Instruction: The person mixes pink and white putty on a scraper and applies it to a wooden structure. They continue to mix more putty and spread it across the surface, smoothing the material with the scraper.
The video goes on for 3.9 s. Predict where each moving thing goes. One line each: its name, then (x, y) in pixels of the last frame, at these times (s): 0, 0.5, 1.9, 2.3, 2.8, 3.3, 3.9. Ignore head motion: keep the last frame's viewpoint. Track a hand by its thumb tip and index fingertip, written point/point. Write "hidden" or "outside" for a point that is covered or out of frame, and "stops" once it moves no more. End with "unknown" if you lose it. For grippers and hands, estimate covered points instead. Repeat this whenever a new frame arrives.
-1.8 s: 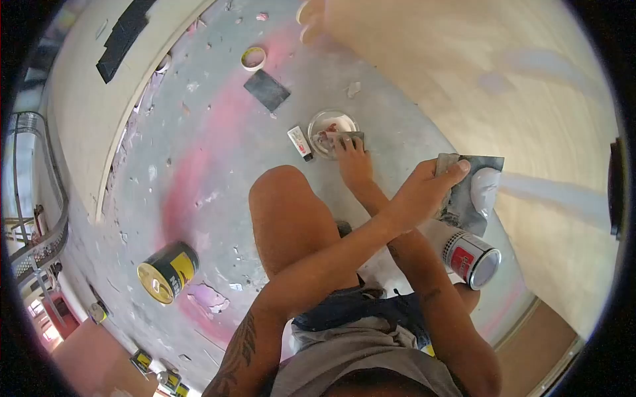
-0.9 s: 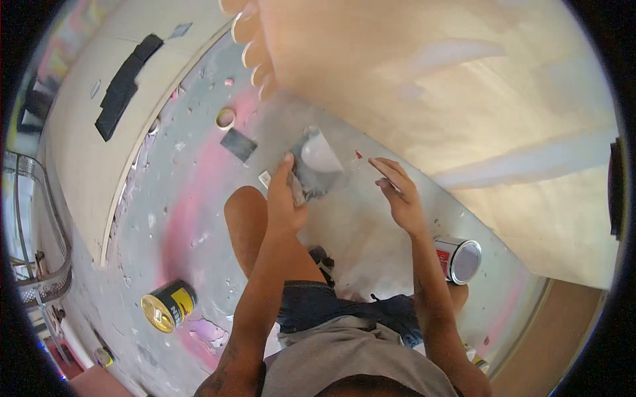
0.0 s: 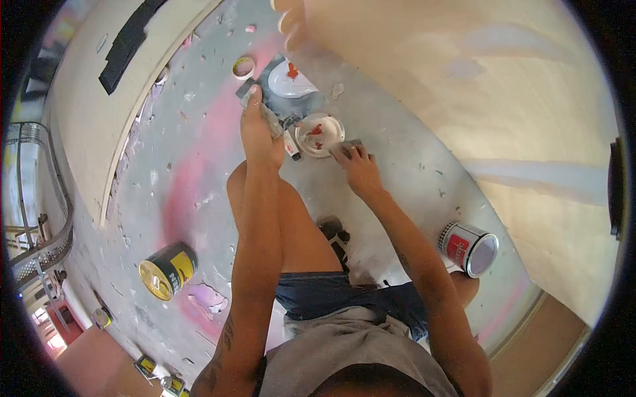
metal scraper with putty-crusted grip: (289, 94) (301, 86) (469, 254) (525, 289) (508, 317) (503, 326) (503, 325)
metal scraper with pale grip: (345, 150) (338, 144) (540, 253) (508, 315) (507, 383) (524, 357) (526, 340)
left hand: (254, 89)/(267, 80) (267, 86)/(280, 76) (470, 223)/(479, 224) (524, 291)/(524, 273) (518, 298)/(517, 296) (518, 311)/(506, 313) (519, 311)/(506, 310)
right hand: (351, 167)/(336, 149) (339, 164)/(326, 148) (529, 281)/(529, 262) (518, 320)/(513, 312) (501, 385)/(518, 380) (502, 374)/(511, 370) (502, 361)/(518, 355)

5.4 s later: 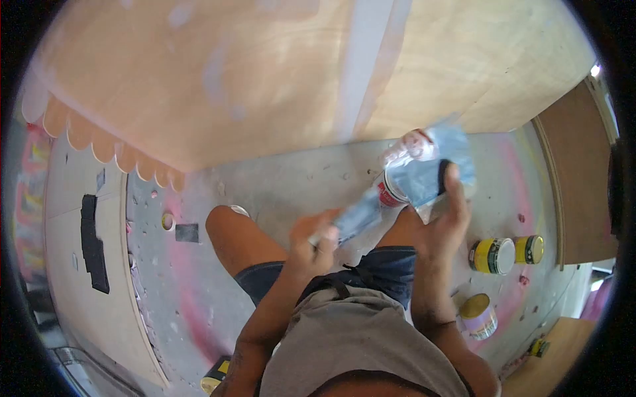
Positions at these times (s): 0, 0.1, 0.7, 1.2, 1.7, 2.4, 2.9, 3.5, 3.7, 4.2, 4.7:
metal scraper with putty-crusted grip: (356, 217) (344, 210) (350, 215) (337, 220) (327, 219) (320, 192) (345, 220) (327, 206) (329, 204) (331, 208) (323, 206)
metal scraper with pale grip: (432, 169) (464, 209) (410, 207) (381, 207) (374, 204) (402, 223) (425, 166) (384, 200) (380, 195) (371, 176) (380, 217)
left hand: (353, 236)/(358, 213) (304, 199)/(323, 190) (327, 196)/(339, 207) (320, 205)/(332, 217) (312, 201)/(329, 207) (282, 191)/(302, 178) (321, 225)/(333, 206) (304, 192)/(322, 200) (308, 191)/(326, 194) (302, 192)/(321, 191) (291, 185)/(317, 178)
right hand: (450, 172)/(443, 160) (436, 205)/(433, 182) (423, 237)/(412, 228) (404, 229)/(376, 225) (399, 232)/(369, 219) (425, 219)/(420, 199) (440, 181)/(429, 170) (404, 233)/(381, 218) (397, 224)/(371, 217) (399, 222)/(369, 202) (378, 240)/(360, 220)

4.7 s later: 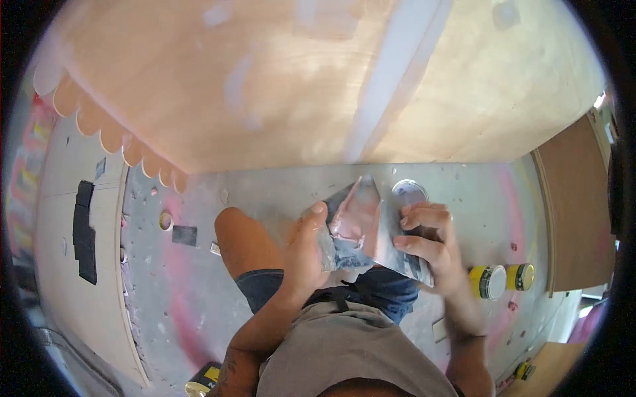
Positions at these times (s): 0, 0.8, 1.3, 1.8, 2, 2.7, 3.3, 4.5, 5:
metal scraper with putty-crusted grip: (346, 226) (352, 215) (361, 236) (360, 239) (365, 237) (369, 233) (319, 262) (330, 259) (343, 267)
metal scraper with pale grip: (400, 240) (385, 241) (411, 204) (392, 225) (389, 227) (425, 258) (367, 247) (356, 259) (371, 265)
left hand: (318, 204)/(342, 199) (330, 210)/(346, 214) (353, 239)/(356, 230) (329, 207)/(351, 210) (335, 214)/(359, 214) (329, 216)/(353, 212) (331, 226)/(346, 256) (349, 234)/(373, 246) (342, 246)/(368, 249)
right hand: (394, 261)/(385, 242) (398, 239)/(395, 236) (426, 205)/(421, 197) (387, 245)/(392, 222) (373, 241)/(386, 217) (413, 265)/(421, 234) (379, 233)/(361, 234) (368, 246)/(343, 241) (386, 248)/(355, 242)

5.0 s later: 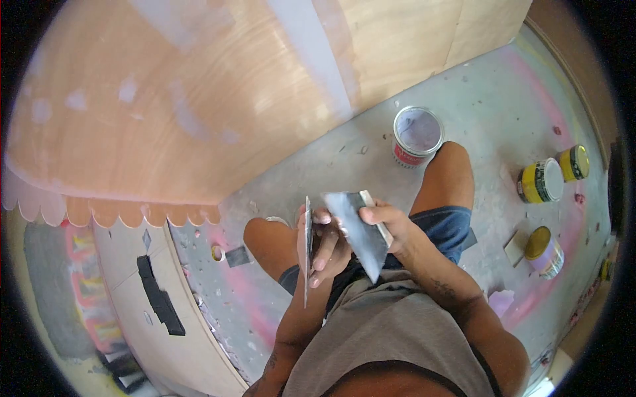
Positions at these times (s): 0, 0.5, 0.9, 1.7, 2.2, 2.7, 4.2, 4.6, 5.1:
metal scraper with putty-crusted grip: (307, 248) (304, 255) (333, 261) (340, 201) (332, 185) (341, 204) (306, 208) (309, 188) (327, 224)
metal scraper with pale grip: (358, 230) (350, 205) (364, 194) (399, 155) (375, 178) (385, 233) (341, 204) (416, 135) (389, 130)
left hand: (306, 224)/(320, 222) (311, 224)/(325, 200) (318, 219)/(348, 196) (296, 201)/(324, 190) (323, 199)/(324, 175) (301, 196)/(330, 185) (270, 201)/(297, 194) (269, 195)/(291, 177) (329, 231)/(331, 206)
right hand: (364, 206)/(334, 210) (361, 186)/(330, 192) (373, 180)/(344, 184) (396, 177)/(396, 159) (388, 171)/(382, 165) (366, 233)/(361, 225) (374, 233)/(325, 223) (417, 156)/(423, 128) (408, 136)/(398, 124)

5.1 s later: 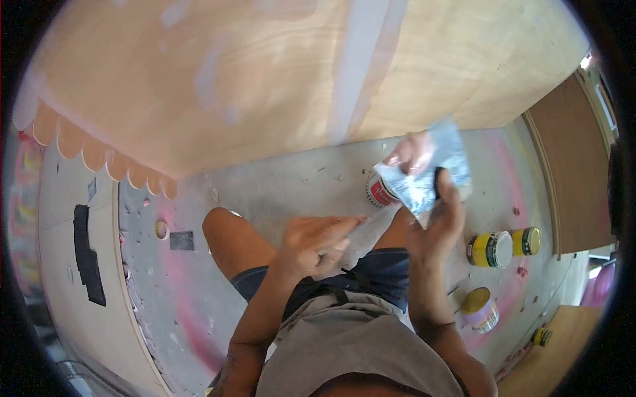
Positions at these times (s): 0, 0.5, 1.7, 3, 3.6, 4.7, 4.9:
metal scraper with putty-crusted grip: (346, 233) (338, 211) (350, 208) (346, 206) (350, 157) (405, 114) (397, 85)
metal scraper with pale grip: (427, 171) (397, 205) (403, 182) (398, 180) (424, 201) (441, 144) (452, 138)
left hand: (347, 240)/(353, 218) (305, 193)/(327, 193) (296, 188)/(325, 176) (308, 183)/(329, 181) (300, 134)/(328, 135) (369, 89)/(381, 96) (368, 87)/(369, 77)
right hand: (444, 181)/(433, 169) (398, 231)/(404, 191) (397, 201)/(381, 179) (380, 193)/(381, 167) (418, 228)/(431, 190) (419, 157)/(422, 145) (467, 138)/(450, 136)

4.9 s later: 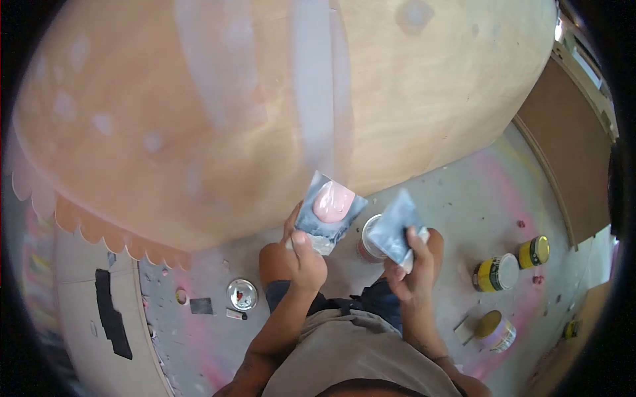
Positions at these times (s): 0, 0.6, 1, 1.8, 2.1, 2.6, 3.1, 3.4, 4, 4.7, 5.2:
metal scraper with putty-crusted grip: (327, 211) (304, 238) (309, 252) (312, 250) (313, 241) (305, 212) (299, 216) (292, 215) (299, 222) (299, 206) (282, 218)
metal scraper with pale grip: (399, 229) (382, 199) hidden outside (313, 36) (329, 187) outside hidden (298, 13) (328, 198) (334, 195)
left hand: (295, 231)/(307, 203) (297, 244)/(301, 232) (292, 247)/(303, 243) (297, 244)/(309, 248) (293, 234)/(307, 234) (265, 197)/(295, 186) (260, 212)/(285, 194) (260, 209)/(284, 197) (276, 222)/(285, 214) (255, 189)/(285, 175) (304, 233)/(288, 190)
right hand: (412, 228)/(398, 226) (391, 202)/(381, 198) unknown

